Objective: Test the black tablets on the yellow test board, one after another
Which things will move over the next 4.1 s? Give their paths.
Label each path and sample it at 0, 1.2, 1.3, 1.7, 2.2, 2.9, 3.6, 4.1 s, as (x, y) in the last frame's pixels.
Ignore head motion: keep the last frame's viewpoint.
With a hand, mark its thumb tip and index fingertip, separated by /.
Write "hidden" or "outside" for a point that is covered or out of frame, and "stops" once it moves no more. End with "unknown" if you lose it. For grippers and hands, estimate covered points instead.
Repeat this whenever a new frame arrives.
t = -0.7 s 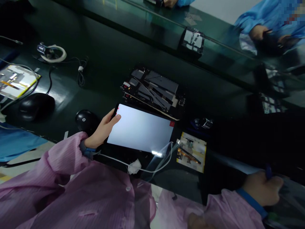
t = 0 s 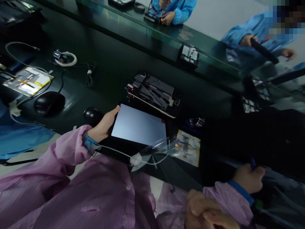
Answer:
right hand: (209, 195)/(208, 187) (168, 163)/(167, 157) (149, 146)/(154, 133) (139, 131)/(140, 125) (164, 152)/(161, 145) (168, 159)/(169, 151) (134, 152)/(134, 143) (146, 155)/(146, 147)

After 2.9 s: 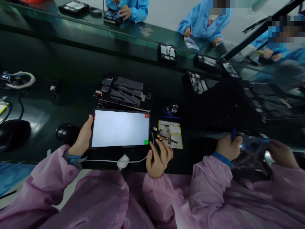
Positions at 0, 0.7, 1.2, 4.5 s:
left hand: (91, 116)/(100, 121) (93, 112)/(101, 115) (93, 112)/(100, 115) (94, 117)/(98, 122)
right hand: (151, 150)/(150, 142) (117, 155)/(114, 146) (129, 153)/(127, 145) (157, 135)/(154, 138)

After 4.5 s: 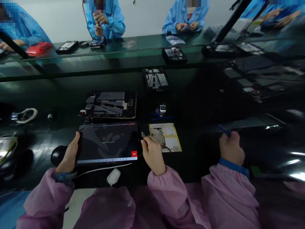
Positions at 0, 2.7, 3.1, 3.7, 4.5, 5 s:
black tablet with exposed internals: (155, 79) (130, 75) (119, 84) (94, 103) stops
left hand: (81, 134)/(88, 138) (86, 133)/(90, 132) (82, 129)/(90, 129) (83, 132)/(90, 134) (82, 132)/(89, 133) (80, 129)/(90, 131)
right hand: (143, 140)/(142, 145) (141, 77)/(144, 80) unknown

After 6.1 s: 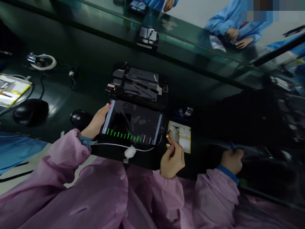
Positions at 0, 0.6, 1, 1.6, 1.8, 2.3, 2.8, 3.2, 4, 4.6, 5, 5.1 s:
white charging cable: (138, 149) (138, 149) (138, 149) (138, 149) (138, 149) (138, 149) (138, 149) (138, 149) (138, 149) (136, 149) (134, 160) (134, 160)
right hand: (172, 145)/(169, 138) (173, 132)/(168, 130) (172, 150)/(175, 144) (143, 147)/(143, 140) (141, 146)/(141, 140) (138, 146)/(140, 137) (145, 150)/(146, 142) (141, 150)/(142, 143) (125, 145)/(127, 134) (164, 142)/(163, 134) (163, 155)/(164, 144) (162, 156)/(161, 147)

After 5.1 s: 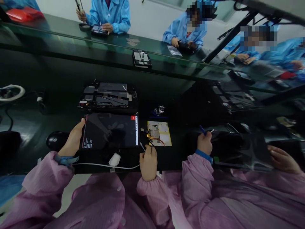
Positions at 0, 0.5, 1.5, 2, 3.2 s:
white charging cable: (122, 167) (123, 155) (112, 154) (112, 152) (107, 156)
left hand: (86, 122)/(92, 123) (87, 123)/(94, 124) (81, 121)/(92, 129) (82, 120)/(79, 134) unknown
right hand: (146, 154)/(144, 146) (151, 136)/(145, 133) (145, 132)/(140, 132) (143, 131)/(139, 130) (141, 133)/(138, 132)

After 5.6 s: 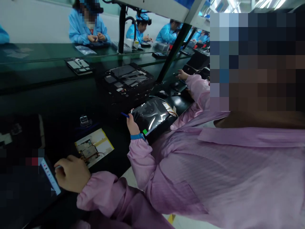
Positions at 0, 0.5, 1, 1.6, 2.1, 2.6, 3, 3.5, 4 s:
black tablet with lit screen: hidden hidden (3, 200) (9, 192) (2, 195) (2, 194) (5, 194) (8, 194) (4, 194)
white charging cable: hidden outside (21, 222) (27, 214) (31, 209) (34, 208) (28, 212) (22, 218) (26, 214)

